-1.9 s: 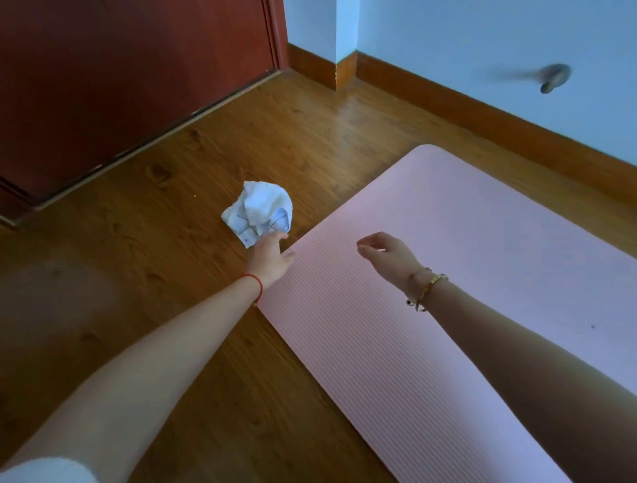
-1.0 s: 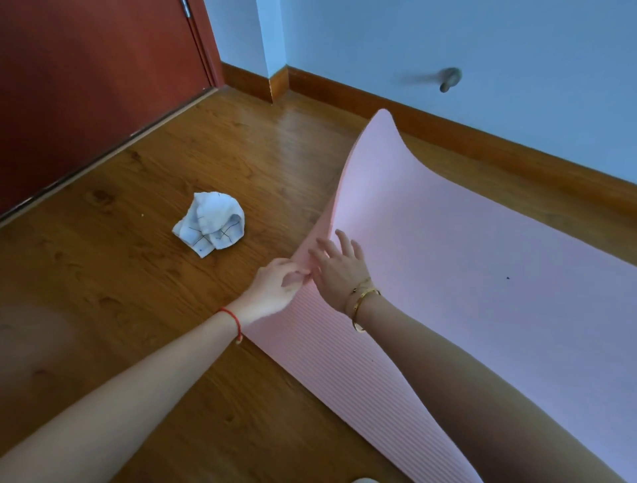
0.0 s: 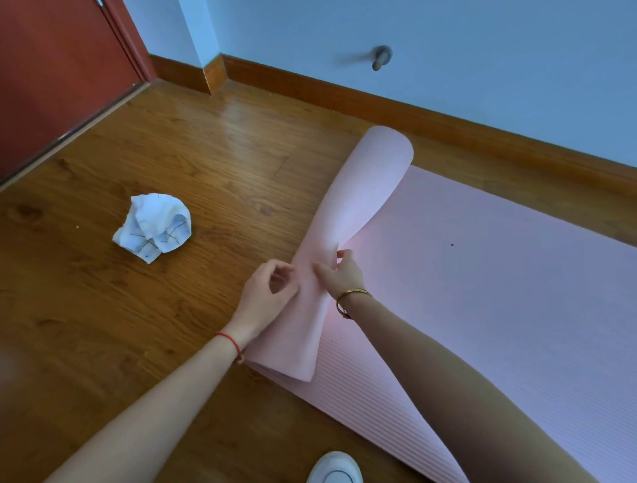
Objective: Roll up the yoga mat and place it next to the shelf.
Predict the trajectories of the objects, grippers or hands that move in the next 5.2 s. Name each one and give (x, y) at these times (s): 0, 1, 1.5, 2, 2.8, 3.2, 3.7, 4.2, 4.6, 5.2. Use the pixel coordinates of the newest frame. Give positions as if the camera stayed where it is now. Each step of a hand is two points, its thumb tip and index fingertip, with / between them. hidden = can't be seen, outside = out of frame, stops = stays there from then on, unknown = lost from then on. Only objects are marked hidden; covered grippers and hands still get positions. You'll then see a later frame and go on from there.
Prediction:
pink yoga mat: (458, 304) (431, 289) (453, 306) (485, 329) (550, 325) (567, 321) (554, 314) (519, 307) (532, 327) (561, 335)
left hand: (300, 285)/(293, 272) (280, 281)/(251, 247) (313, 312)/(282, 265) (321, 291)/(293, 282) (442, 280)/(419, 278) (442, 286)/(398, 264) (465, 301)/(426, 285) (435, 278)/(392, 256) (461, 291)/(447, 269) (511, 306)/(451, 291)
right hand: (317, 265)/(333, 258) (292, 256)/(297, 241) (331, 264)/(348, 220) (381, 261)/(376, 263) (464, 259)/(457, 275) (483, 282)/(495, 265) (482, 301)/(494, 280) (436, 298)/(434, 273) (526, 298)/(519, 296) (521, 298)/(525, 288)

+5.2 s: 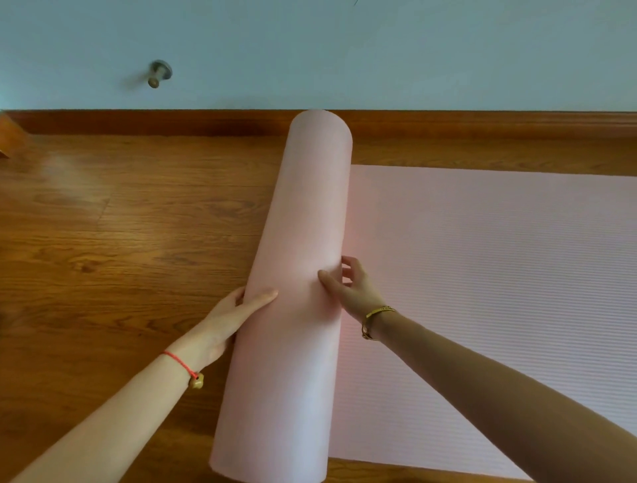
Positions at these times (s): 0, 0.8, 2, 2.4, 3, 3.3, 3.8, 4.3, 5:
pink yoga mat: (373, 289) (382, 283) (402, 277) (420, 276) (410, 266) (376, 266) (405, 278) (431, 282) (376, 266)
left hand: (283, 290)/(268, 287) (292, 288)/(291, 260) (313, 276)/(280, 257) (317, 275)/(279, 260) (326, 272)/(307, 263) (309, 257)/(291, 245) (364, 285)/(326, 256) (386, 299)/(382, 302) (324, 254)/(321, 268)
right hand: (320, 272)/(334, 258) (320, 246)/(337, 240) (355, 266)/(356, 253) (366, 265)/(402, 246) (378, 251)/(381, 253) (352, 273)/(351, 261) (405, 259)/(426, 258) (461, 272)/(459, 268) (405, 255)/(408, 247)

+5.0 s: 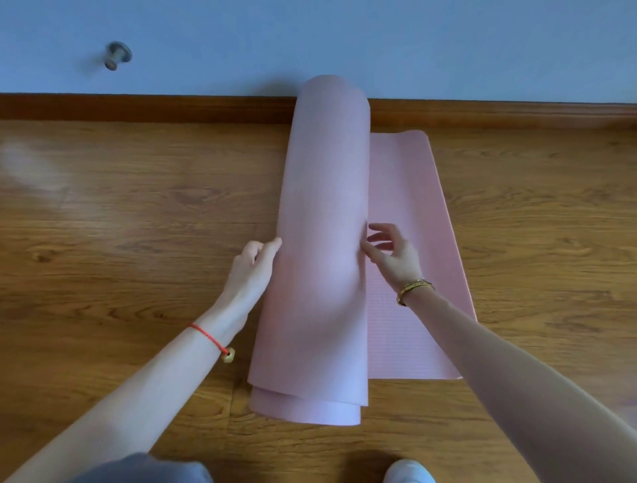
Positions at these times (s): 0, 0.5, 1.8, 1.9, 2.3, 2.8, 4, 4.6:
pink yoga mat: (333, 249) (367, 250) (325, 36) (316, 13) outside (344, 13) outside hidden
left hand: (279, 236)/(278, 251) (338, 264)/(308, 240) (313, 186)/(247, 90) (307, 193)/(241, 87) (311, 185)/(223, 61) (318, 162)/(235, 34) outside unknown
right hand: (362, 238)/(368, 231) (413, 236)/(434, 236) (355, 127)/(376, 95) (335, 132)/(366, 93) (351, 166)/(396, 88) (406, 75)/(388, 60) outside unknown

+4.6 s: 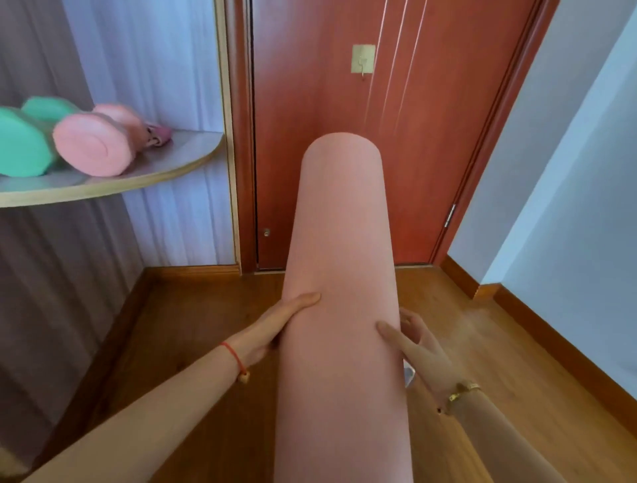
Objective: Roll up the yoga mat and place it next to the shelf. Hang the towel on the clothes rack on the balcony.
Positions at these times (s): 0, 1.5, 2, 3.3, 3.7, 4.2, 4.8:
pink yoga mat: (343, 314) (137, 370) (155, 335) (155, 335) (155, 335) (155, 335) hidden
white and blue checked towel: (409, 374) (409, 374) (409, 374) (375, 360) (435, 378) outside hidden
left hand: (324, 298)/(319, 299) (127, 325)/(104, 317) (261, 318)/(257, 305) (355, 362)/(362, 351) (409, 357)/(417, 345) outside unknown
right hand: (375, 324)/(384, 308) (181, 331)/(203, 329) (304, 325)/(313, 327) (394, 376)/(393, 366) (497, 396)/(475, 384) outside unknown

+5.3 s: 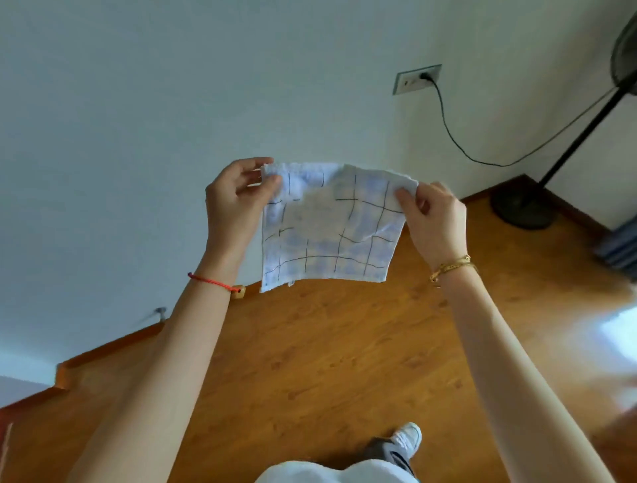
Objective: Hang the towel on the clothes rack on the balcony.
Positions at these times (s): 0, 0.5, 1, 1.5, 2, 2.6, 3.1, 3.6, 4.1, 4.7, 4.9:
white and blue checked towel: (330, 222) (612, 191) outside outside outside outside outside outside outside outside outside
left hand: (274, 178)/(269, 165) (558, 139)/(549, 130) outside outside outside outside outside outside outside outside outside
right hand: (401, 189)/(411, 212) outside outside outside outside outside outside outside outside outside outside

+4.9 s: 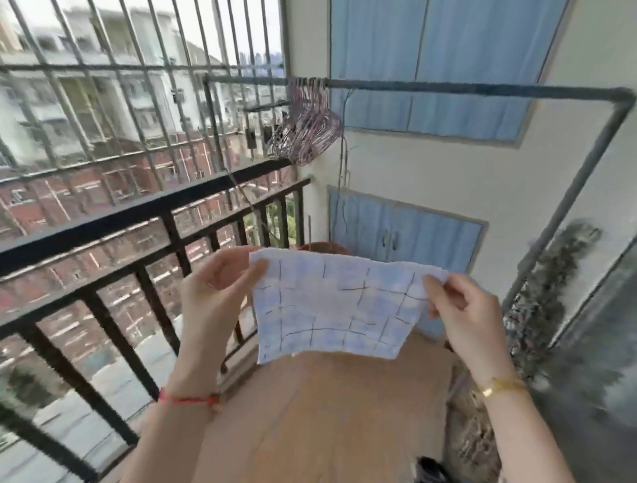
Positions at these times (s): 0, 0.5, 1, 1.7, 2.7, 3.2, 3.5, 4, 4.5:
white and blue checked towel: (338, 305) (403, 179) (471, 91) (483, 112) (476, 106) stops
left hand: (265, 266)/(259, 252) (361, 124)/(356, 115) (430, 42)/(426, 35) (447, 75)/(447, 68) (430, 106)/(436, 105) (424, 103)/(435, 109) (427, 112)/(430, 112) (427, 112)/(426, 112) (426, 116)/(425, 119)
right hand: (427, 282)/(427, 298) (482, 146)/(489, 169) (545, 31)/(551, 58) (533, 84)/(544, 83) (518, 103)/(524, 107) (517, 117)/(517, 119) (518, 118)/(514, 126) (519, 124)/(524, 122) (520, 126)/(517, 130)

